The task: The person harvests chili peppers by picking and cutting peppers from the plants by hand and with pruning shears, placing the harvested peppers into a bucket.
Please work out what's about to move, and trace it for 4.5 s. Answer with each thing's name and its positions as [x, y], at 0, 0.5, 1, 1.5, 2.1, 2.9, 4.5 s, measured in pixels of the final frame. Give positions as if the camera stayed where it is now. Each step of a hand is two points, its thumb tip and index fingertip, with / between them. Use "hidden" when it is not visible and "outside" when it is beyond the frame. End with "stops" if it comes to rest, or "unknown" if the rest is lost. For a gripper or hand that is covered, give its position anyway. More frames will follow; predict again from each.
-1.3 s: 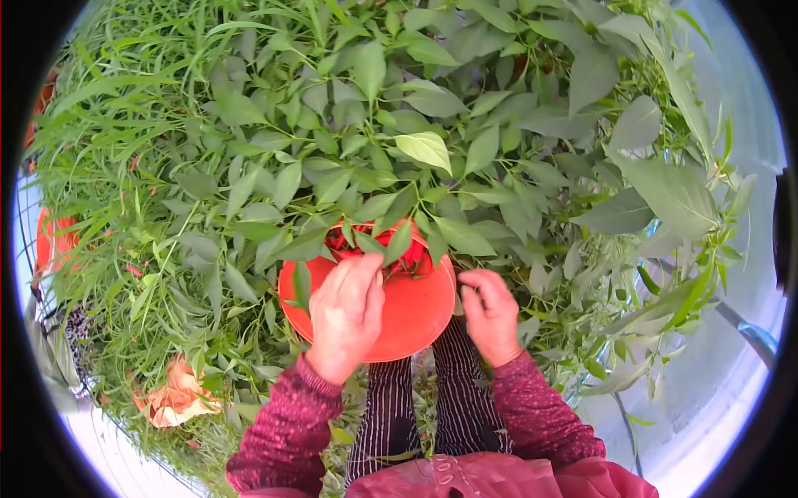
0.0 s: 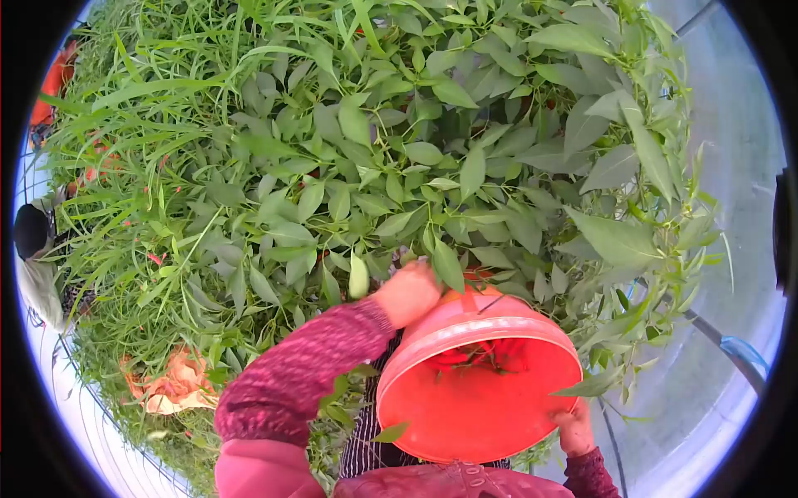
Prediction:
orange-red plastic bucket of chili peppers: [479, 371] [505, 372] [508, 358] [496, 336] hidden outside outside
left hand: [432, 291]/[437, 278] [423, 156]/[418, 147] [387, 226]/[384, 218] [324, 250]/[339, 202] unknown
right hand: [552, 414]/[553, 389] [563, 421]/[565, 398] [570, 417]/[570, 396] [582, 457]/[579, 426] unknown

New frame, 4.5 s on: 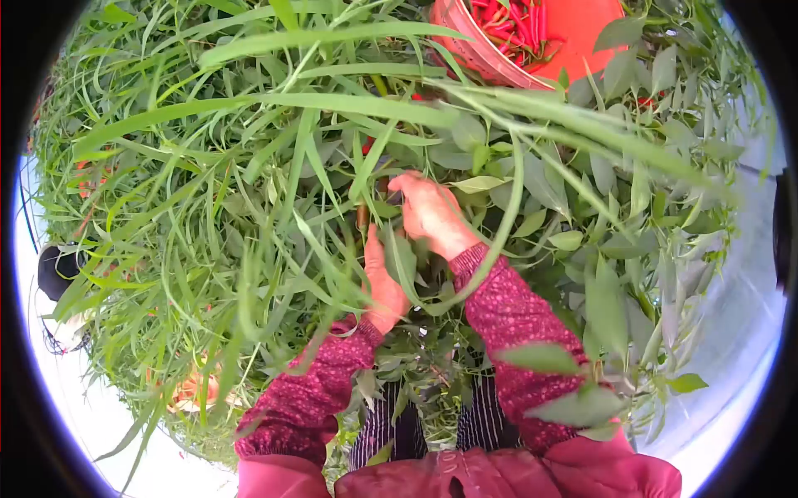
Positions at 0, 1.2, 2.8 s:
left hand: [374, 239]/[386, 228] [358, 252]/[361, 235] [321, 225]/[325, 215]
right hand: [403, 208]/[395, 201] [381, 202]/[380, 192] [369, 234]/[365, 222]

